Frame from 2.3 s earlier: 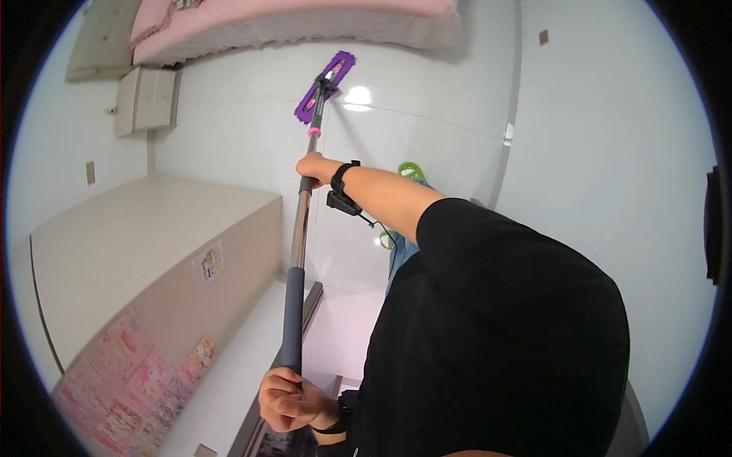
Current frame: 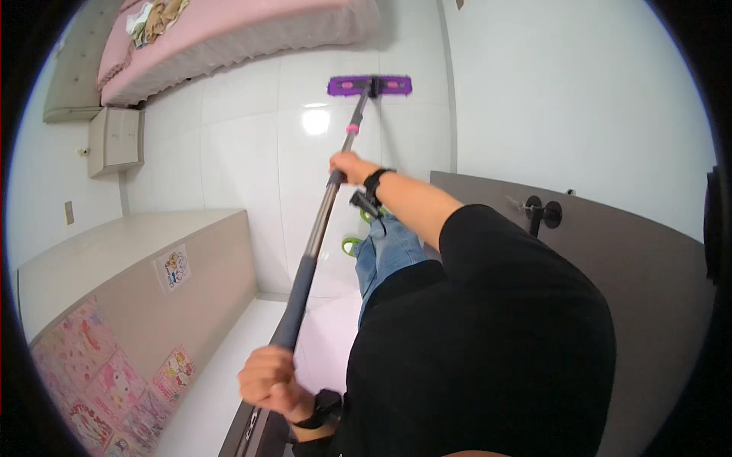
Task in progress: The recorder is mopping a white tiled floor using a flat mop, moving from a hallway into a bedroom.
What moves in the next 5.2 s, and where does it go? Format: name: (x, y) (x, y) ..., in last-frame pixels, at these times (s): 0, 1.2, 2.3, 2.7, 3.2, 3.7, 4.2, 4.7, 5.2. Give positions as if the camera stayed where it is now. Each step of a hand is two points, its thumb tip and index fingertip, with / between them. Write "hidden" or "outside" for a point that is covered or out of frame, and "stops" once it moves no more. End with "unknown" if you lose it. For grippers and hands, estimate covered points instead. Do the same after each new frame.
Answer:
flat mop with purple head and metal handle: (348, 144) (410, 116) (326, 322) (337, 248) (342, 244) (342, 347) (336, 287) (377, 296) (357, 348)
left hand: (278, 385)/(281, 388) (417, 286)/(390, 283) outside (343, 401)/(344, 400) (354, 391)/(354, 391) outside (357, 396)/(354, 404) (381, 412)/(373, 417) outside
right hand: (331, 164)/(330, 164) (385, 142)/(387, 145) (317, 325)/(318, 324) (329, 235)/(333, 237) (344, 229)/(344, 223) (341, 349)/(347, 348) (336, 266)/(338, 261) (369, 277)/(369, 271) (340, 340)/(345, 341)

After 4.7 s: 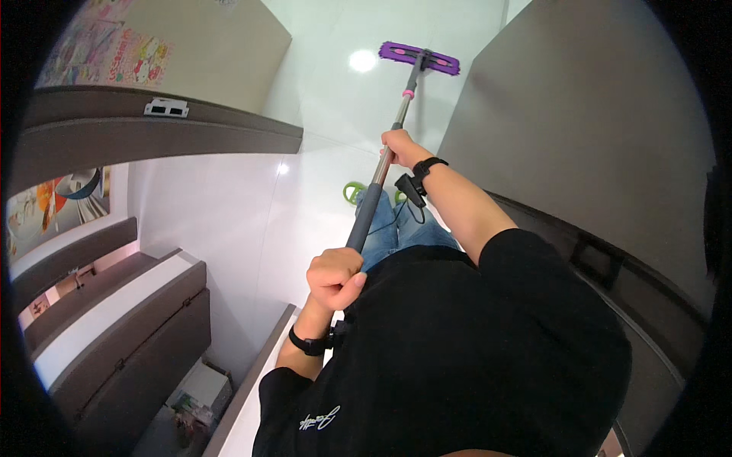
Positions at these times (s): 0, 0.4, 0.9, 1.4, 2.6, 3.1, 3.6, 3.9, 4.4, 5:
flat mop with purple head and metal handle: (401, 113) (352, 175) (290, 279) (280, 296) (263, 201) (324, 191) (387, 68) (381, 133) (363, 133) (310, 205)
left hand: (360, 271)/(339, 287) (204, 359)/(225, 358) outside outside/(266, 453) (268, 173)/(257, 181) (325, 56)/(299, 71) (398, 76)/(390, 75) (430, 78)/(425, 78) (393, 86)/(385, 84) (328, 135)/(322, 139)
right hand: (382, 138)/(383, 138) (320, 201)/(325, 210) (279, 308)/(295, 307) (311, 77)/(315, 81) unknown

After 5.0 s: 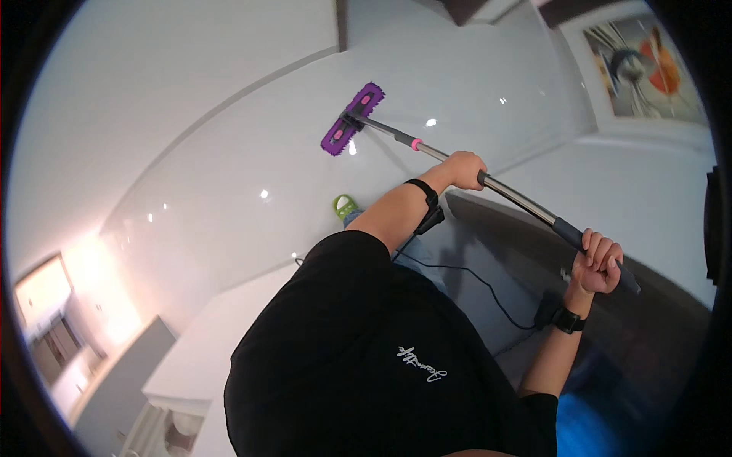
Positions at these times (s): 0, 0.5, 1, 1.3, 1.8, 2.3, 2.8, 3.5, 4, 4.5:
flat mop with purple head and metal handle: (438, 155) (127, 54) (145, 39) (161, 37) (120, 53) (138, 21) outside (125, 28) hidden (73, 58)
left hand: (479, 187)/(475, 179) (191, 75)/(192, 72) (200, 60)/(207, 54) (219, 53)/(225, 52) (172, 78)/(172, 73) (192, 22)/(197, 14) outside (175, 26)/(175, 20) (99, 35)/(94, 44) (105, 47)/(101, 51)

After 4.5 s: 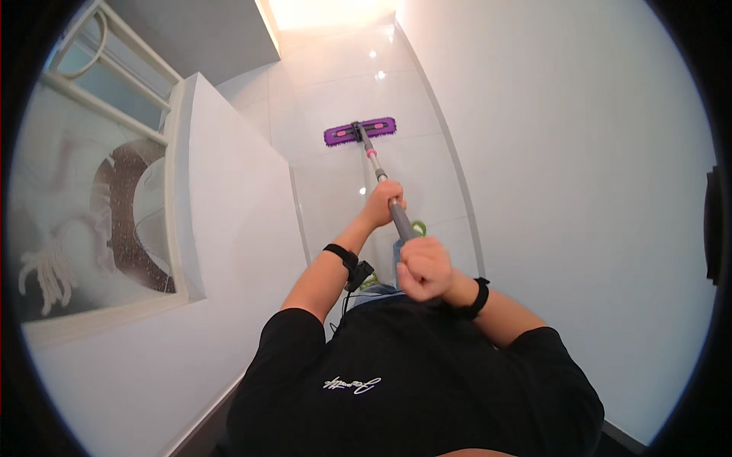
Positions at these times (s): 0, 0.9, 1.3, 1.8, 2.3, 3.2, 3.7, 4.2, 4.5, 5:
flat mop with purple head and metal handle: (377, 167) (458, 234) (422, 271) (415, 149) (418, 78) (324, 0) outside outside outside outside
left hand: (403, 203)/(395, 201) (472, 282)/(465, 276) (451, 304)/(441, 300) (450, 203)/(441, 199) (433, 117)/(427, 115) (353, 25)/(347, 26) outside outside outside outside
right hand: (400, 265)/(423, 274) (470, 293)/(486, 301) (434, 311)/(447, 320) (433, 184)/(449, 195) (425, 97)/(434, 102) (322, 8)/(332, 10) outside outside outside outside

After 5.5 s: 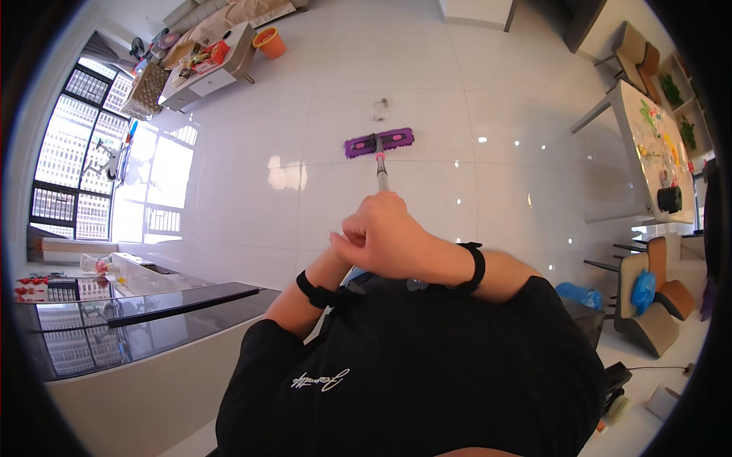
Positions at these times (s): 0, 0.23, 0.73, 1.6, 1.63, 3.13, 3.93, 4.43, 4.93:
flat mop with purple head and metal handle: (381, 168) (388, 145) (365, 114) (339, 19) (345, 17) (327, 7) outside outside (407, 1)
left hand: (396, 232)/(393, 227) (410, 211)/(404, 206) (409, 168)/(400, 160) (376, 45)/(369, 46) (380, 43)/(373, 44) (375, 12)/(368, 10) outside outside outside
right hand: (338, 237)/(359, 241) (355, 194)/(380, 204) (375, 162)/(391, 157) (347, 22)/(355, 18) (355, 23)/(362, 18) outside (358, 35)/(359, 47) (353, 38)/(360, 40) (419, 43)/(424, 45)

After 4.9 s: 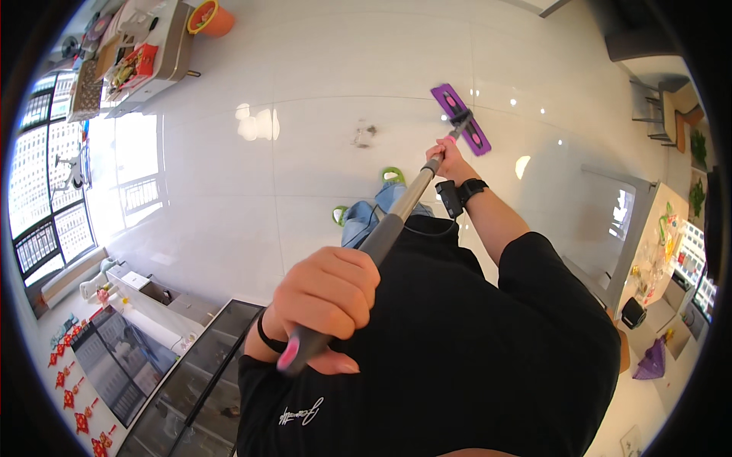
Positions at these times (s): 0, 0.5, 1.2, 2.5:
flat mop with purple head and metal handle: (436, 160) (366, 168) (388, 173) (326, 277)
left hand: (358, 362)/(342, 334) (255, 421)/(236, 384) (273, 383)/(275, 365) (277, 406)/(268, 383)
right hand: (433, 138)/(440, 145) (363, 158)/(362, 158) (386, 160)/(386, 159) (440, 240)/(436, 242)

